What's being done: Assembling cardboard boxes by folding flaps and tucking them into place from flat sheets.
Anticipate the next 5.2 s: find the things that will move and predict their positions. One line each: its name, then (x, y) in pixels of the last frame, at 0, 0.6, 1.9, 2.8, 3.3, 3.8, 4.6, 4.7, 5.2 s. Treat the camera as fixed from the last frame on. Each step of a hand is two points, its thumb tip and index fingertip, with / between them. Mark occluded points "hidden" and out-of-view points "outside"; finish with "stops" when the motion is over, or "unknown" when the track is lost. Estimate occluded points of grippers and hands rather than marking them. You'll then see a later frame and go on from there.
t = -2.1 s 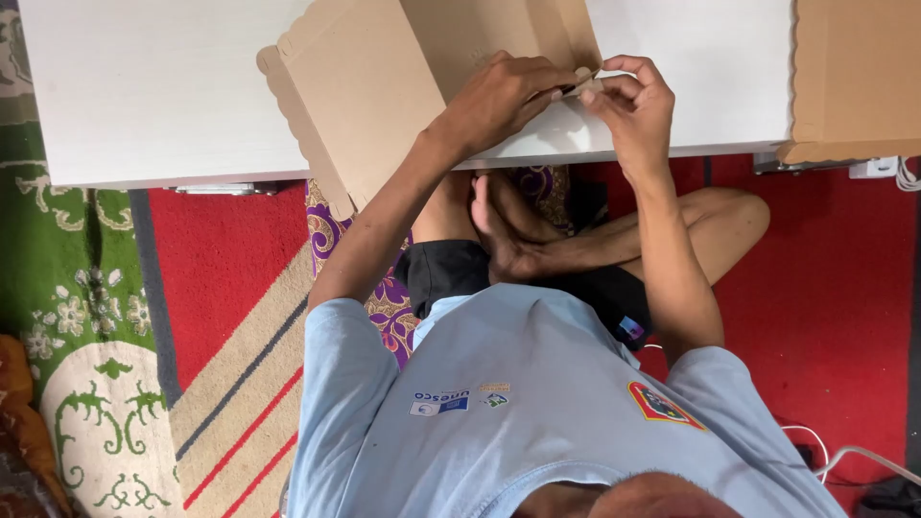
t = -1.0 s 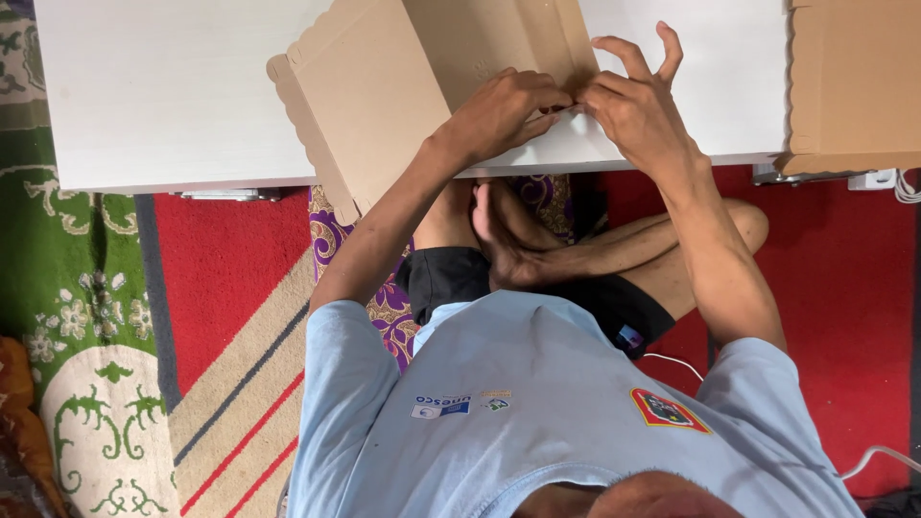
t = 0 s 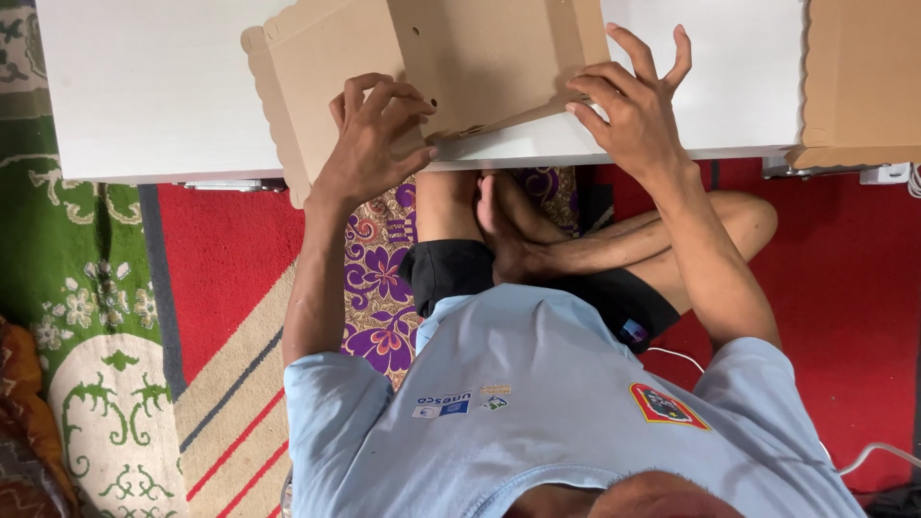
brown cardboard box with scalloped lid: (424, 75) (444, 59) (445, 46) (443, 51) stops
left hand: (432, 156)/(430, 116) (471, 101)/(466, 93) (472, 114)/(473, 99) (452, 89)/(454, 86) (464, 95)/(464, 85) stops
right hand: (561, 101)/(566, 87) (484, 114)/(483, 115) (473, 103)/(481, 105) (472, 102)/(471, 101) stops

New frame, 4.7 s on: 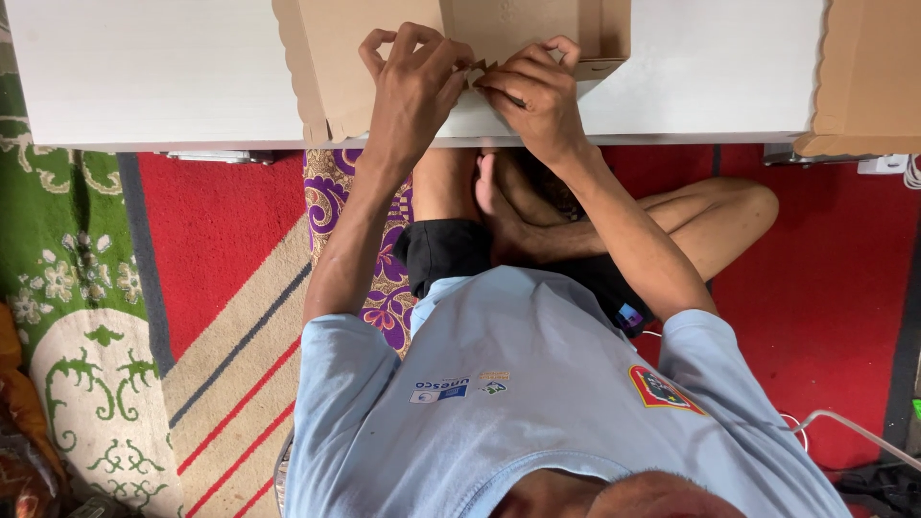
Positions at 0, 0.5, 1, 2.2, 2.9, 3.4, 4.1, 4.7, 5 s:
left hand: (464, 71)/(467, 63) (468, 74)/(469, 68) (471, 80)/(472, 70) (442, 68)/(445, 65) (456, 64)/(459, 58) (457, 63)/(458, 49) (461, 67)/(470, 55) (460, 62)/(471, 56) (467, 61)/(472, 57)

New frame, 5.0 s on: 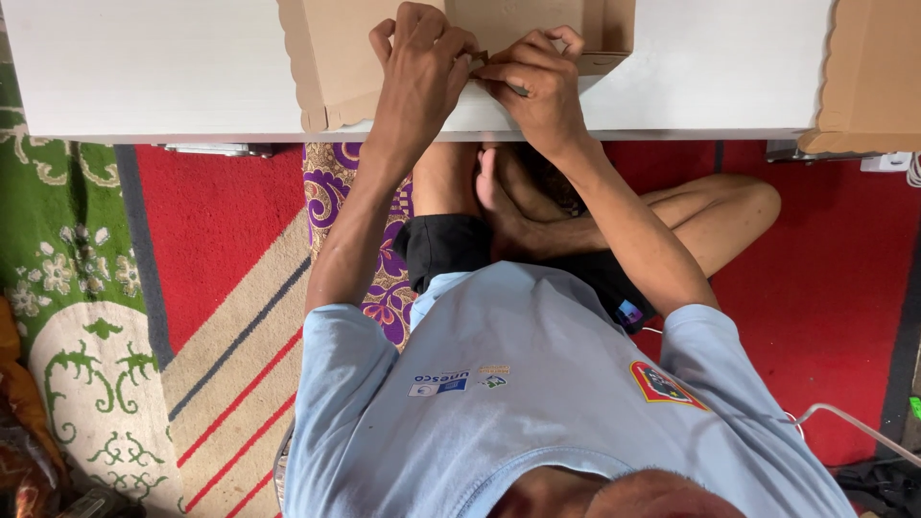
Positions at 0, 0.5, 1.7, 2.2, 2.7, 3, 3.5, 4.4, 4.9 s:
brown cardboard box with scalloped lid: (466, 22) (466, 22) (466, 28) (467, 27) (471, 22) (470, 24) (483, 34) (497, 51) (507, 65)
left hand: (467, 53)/(472, 49) (477, 62)/(475, 51) (467, 65)/(476, 59) (464, 72)/(469, 52) (465, 53)/(471, 45) (465, 64)/(462, 69) (470, 65)/(463, 68) (480, 97)/(481, 98) (448, 119)/(455, 114)
right hand: (471, 77)/(475, 81) (475, 78)/(474, 79) (477, 65)/(494, 71) (483, 62)/(493, 65) (485, 70)/(483, 69) (497, 64)/(489, 66) (515, 92)/(519, 45) (593, 111)/(597, 87) unknown

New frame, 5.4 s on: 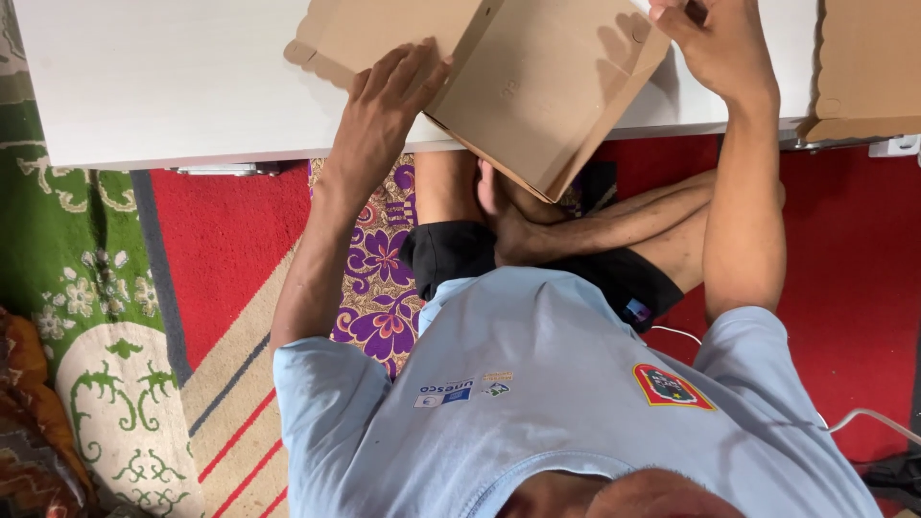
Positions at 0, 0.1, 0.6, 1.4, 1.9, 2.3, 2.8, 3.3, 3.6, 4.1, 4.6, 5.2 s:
brown cardboard box with scalloped lid: (492, 65) (504, 66) (568, 94) (654, 83) (627, 46) (621, 43) (629, 45) (626, 41) (626, 37) (629, 40) (631, 48) (627, 48)
left hand: (420, 104)/(451, 57) (434, 113)/(464, 75) (467, 73)/(499, 58) (504, 99)/(522, 74) (488, 124)/(510, 89) (501, 106)/(497, 96) (509, 81)/(512, 70) (521, 96)/(519, 76) (520, 85)/(519, 78) (513, 84)/(519, 71) (490, 72)/(497, 63) (490, 64)/(494, 54)
right hand: (655, 6)/(663, 12) (647, 3)/(657, 4) (651, 4)/outside (787, 62)/(773, 73) (658, 69)/(641, 83) (600, 149)/(605, 83) (613, 99)/(606, 97) (611, 69)/(605, 72) (612, 71)/(603, 65) (619, 62)/(592, 48) (515, 95)/(545, 67) (510, 73)/(506, 76)

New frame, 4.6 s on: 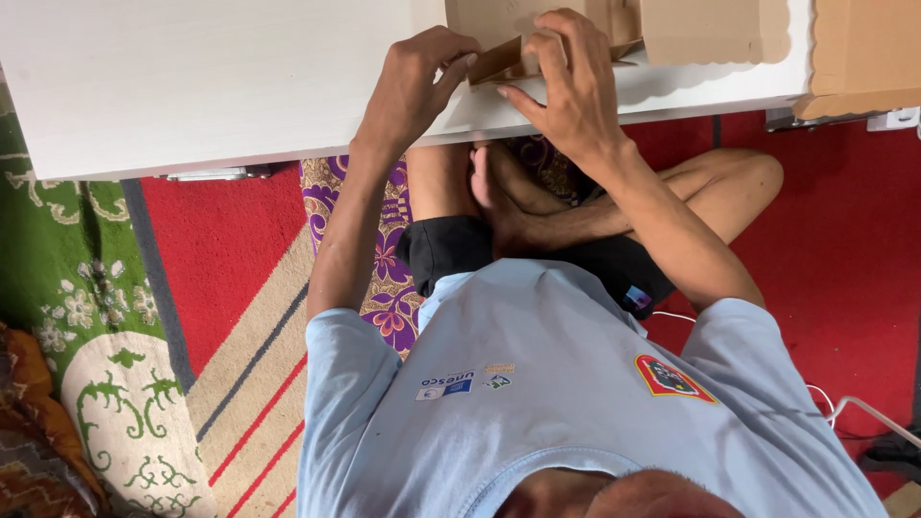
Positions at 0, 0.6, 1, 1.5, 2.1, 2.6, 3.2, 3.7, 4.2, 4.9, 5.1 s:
right hand: (500, 83)/(527, 53) (493, 61)/(488, 64) (485, 61)/(478, 59) (483, 59)/(475, 61) (475, 64)/(471, 61) (476, 61)/(473, 59) (477, 54)/(474, 57) (477, 58)/(471, 57) (480, 52)/(480, 56) (486, 58)/(481, 54) (500, 52)/(492, 53)

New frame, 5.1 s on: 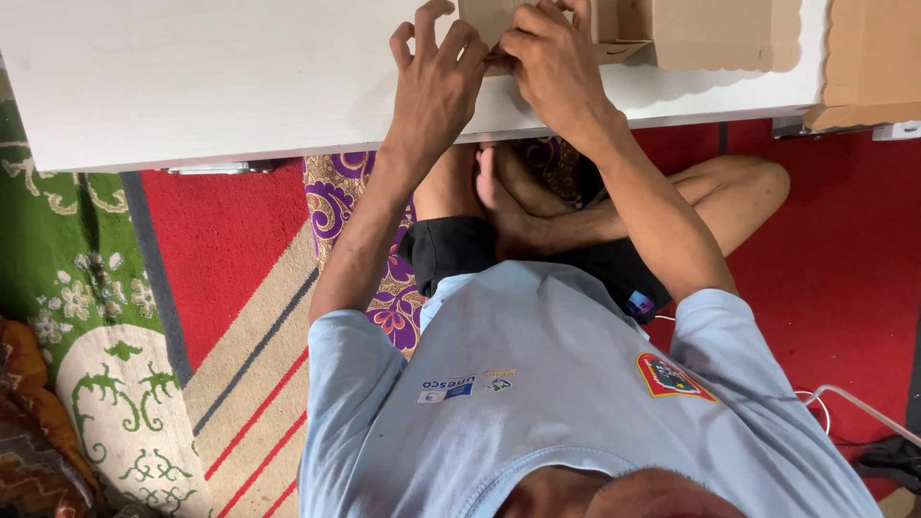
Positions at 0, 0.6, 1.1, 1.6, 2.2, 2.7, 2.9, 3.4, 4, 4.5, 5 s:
brown cardboard box with scalloped lid: (625, 30) (622, 29) (566, 48) (573, 49) (559, 44) (558, 45) (558, 43) (555, 41) (549, 37) stops
left hand: (487, 54)/(478, 45) (480, 62)/(469, 61) (447, 93)/(437, 58) (561, 62)/(563, 59) (531, 51)/(535, 47) (532, 50)/(531, 49) (531, 51)/(535, 47) (531, 44)/(538, 38) (539, 71)/(536, 53) (528, 58)/(531, 48) (538, 60)/(529, 52)
right hand: (507, 54)/(499, 55) (509, 60)/(502, 66) (628, 49)/(632, 35) (563, 80)/(579, 74) (550, 61)/(550, 76) (549, 59)/(547, 75) (549, 57)/(547, 74) (551, 57)/(548, 75) (552, 51)/(560, 62) (548, 55)/(548, 47) (556, 60)/(546, 56)

